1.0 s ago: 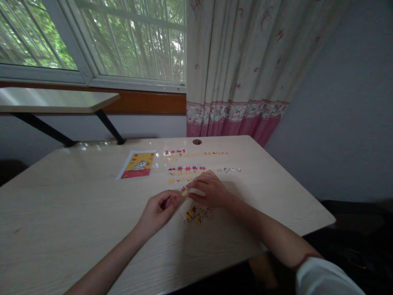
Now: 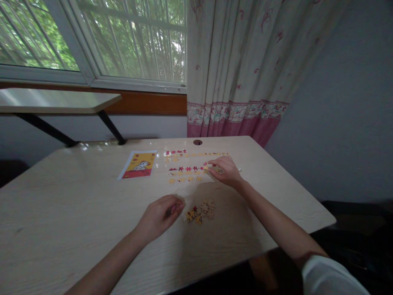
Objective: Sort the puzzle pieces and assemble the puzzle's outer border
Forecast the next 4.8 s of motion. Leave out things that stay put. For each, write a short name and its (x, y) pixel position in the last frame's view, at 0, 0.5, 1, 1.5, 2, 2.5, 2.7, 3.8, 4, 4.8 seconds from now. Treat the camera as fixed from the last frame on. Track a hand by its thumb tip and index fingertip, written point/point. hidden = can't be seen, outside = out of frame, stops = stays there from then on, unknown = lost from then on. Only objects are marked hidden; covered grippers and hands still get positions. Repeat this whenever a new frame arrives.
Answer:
yellow and red puzzle piece: (206, 166) (185, 159) stops
yellow puzzle piece: hidden hidden hidden hidden hidden (196, 188) (196, 189) (217, 161) (210, 174) (206, 178)
left hand: (181, 206)/(181, 211) (181, 207)/(181, 211) (182, 208)/(181, 213) (190, 223)/(193, 215) (188, 200)/(191, 200) (191, 195)/(194, 191) (190, 196)/(193, 191) (189, 203)/(191, 205) (188, 202)/(189, 205) (190, 213)/(192, 213)
right hand: (208, 170)/(207, 165) (188, 161)/(188, 159) (186, 161)/(187, 160) (201, 185)/(200, 187) (199, 192)/(197, 193) (199, 189)/(199, 190) (198, 190)/(198, 191) (222, 161)/(221, 163) (215, 172)/(214, 174) (210, 179)/(208, 178)

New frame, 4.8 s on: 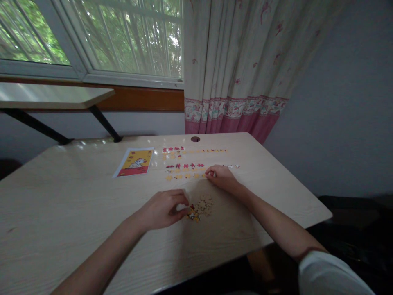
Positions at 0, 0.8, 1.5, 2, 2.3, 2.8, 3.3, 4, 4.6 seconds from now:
white and yellow patterned puzzle piece: (191, 209) (188, 197) (188, 198) (205, 171) (214, 159) (215, 159) (215, 169) (214, 175) hidden
left hand: (188, 210)/(189, 210) (184, 200)/(185, 197) (184, 201)/(184, 198) (186, 203)/(183, 197) (187, 208)/(185, 204) (186, 206)/(184, 205) (185, 223)/(186, 212) (185, 206)/(185, 209) (188, 188)/(189, 193)
right hand: (208, 176)/(206, 175) (196, 198)/(194, 197) (194, 198)/(194, 196) (208, 172)/(207, 172) (219, 160)/(217, 160) (219, 162)/(217, 159) (218, 169)/(219, 169) (218, 173)/(218, 172) (190, 195)/(190, 189)

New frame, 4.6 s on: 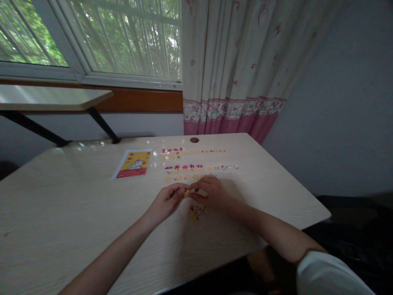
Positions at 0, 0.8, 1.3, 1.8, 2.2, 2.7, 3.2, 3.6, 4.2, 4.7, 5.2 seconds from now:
yellow and red puzzle piece: (187, 193) (188, 192) (212, 160) (211, 161) (201, 167) (186, 157) stops
yellow puzzle piece with red patch: hidden hidden (192, 209) (193, 210) (192, 209) (185, 202) (185, 203) (186, 203) (182, 206) stops
left hand: (188, 189)/(188, 194) (188, 189)/(188, 183) (188, 205)/(191, 204) (191, 211)/(194, 209) (190, 211)/(193, 209) (176, 204)/(188, 200) (185, 208)/(186, 202) (184, 207)/(187, 203) (180, 206)/(182, 201) (176, 208)/(181, 208) (178, 207)/(179, 207)
right hand: (189, 196)/(190, 190) (191, 194)/(191, 193) (216, 161)/(215, 161) (215, 162)/(214, 162) (205, 166)/(204, 166) (188, 157)/(189, 157) (192, 161)/(190, 162) (199, 186)/(197, 187) (196, 193)/(193, 193) stops

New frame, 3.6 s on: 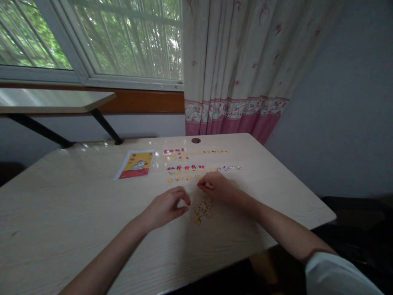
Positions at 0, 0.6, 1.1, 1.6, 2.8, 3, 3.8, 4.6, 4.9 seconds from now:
yellow puzzle piece with red patch: (188, 204) (184, 206) (183, 210) (184, 209) (203, 170) (208, 167) (205, 166) (194, 156) (193, 157)
left hand: (186, 208)/(189, 204) (182, 207)/(184, 201) (178, 209)/(183, 209) (180, 207)/(181, 208) (192, 194)/(191, 195) (197, 213)/(204, 204) (195, 210)/(200, 209) (197, 207)/(198, 210) (192, 201)/(194, 204)
right hand: (201, 187)/(199, 187) (197, 194)/(195, 194) (197, 195)/(194, 194) (196, 195)/(194, 195) (205, 176)/(204, 169) (209, 171)/(208, 164) (207, 170)/(205, 163) (195, 160)/(195, 156) (199, 171)/(198, 170)

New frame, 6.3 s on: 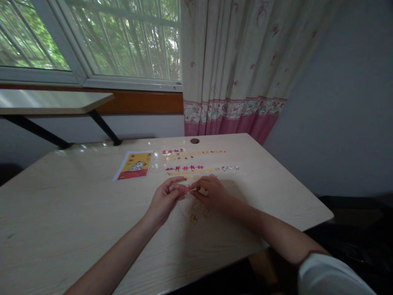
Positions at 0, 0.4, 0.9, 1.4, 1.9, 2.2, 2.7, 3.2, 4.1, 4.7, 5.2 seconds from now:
red puzzle piece: (187, 189) (190, 190) (208, 164) (208, 164) (207, 163) (201, 155) (189, 150) stops
red puzzle piece: hidden hidden hidden hidden hidden hidden (185, 192) (180, 187) (196, 177) (213, 158) (209, 166)
left hand: (186, 190)/(184, 179) (187, 190)/(186, 181) (186, 211)/(187, 208) (185, 209)/(189, 206) (186, 205)/(189, 208) (187, 203)/(187, 206) (185, 188)/(186, 193) (182, 184)/(182, 189) (186, 187)/(188, 193) (189, 199)/(191, 203) (188, 200)/(191, 203)
right hand: (192, 192)/(191, 190) (194, 189)/(193, 188) (214, 164)/(211, 164) (213, 165)/(211, 164) (212, 163)/(211, 164) (204, 154)/(204, 154) (191, 149)/(192, 150) (190, 173)/(188, 173) (202, 177)/(202, 178) (218, 158)/(217, 158) (212, 165)/(212, 165)

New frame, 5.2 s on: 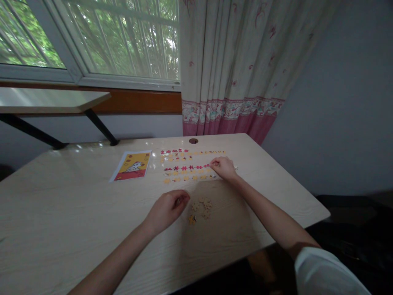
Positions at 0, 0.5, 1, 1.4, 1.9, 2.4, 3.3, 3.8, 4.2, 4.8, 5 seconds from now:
red puzzle piece: hidden hidden hidden (188, 197) (188, 191) (188, 191) (211, 159) (204, 153) (193, 149) stops
left hand: (187, 201)/(190, 203) (185, 201)/(188, 203) (188, 199)/(191, 202) (189, 195)/(192, 200) (187, 190)/(186, 194) (187, 190)/(187, 193) (184, 199)/(189, 197) (184, 200)/(189, 197) (181, 198)/(187, 196) (192, 209)/(195, 207) (194, 211)/(197, 205)
right hand: (210, 165)/(211, 165) (202, 202)/(200, 197) (198, 195)/(195, 194) (192, 200)/(192, 199) (192, 194)/(192, 189) (193, 193)/(192, 188) (214, 162)/(214, 158) (205, 155)/(205, 152) (195, 150)/(196, 148) (197, 181)/(196, 181) (201, 191)/(200, 191)

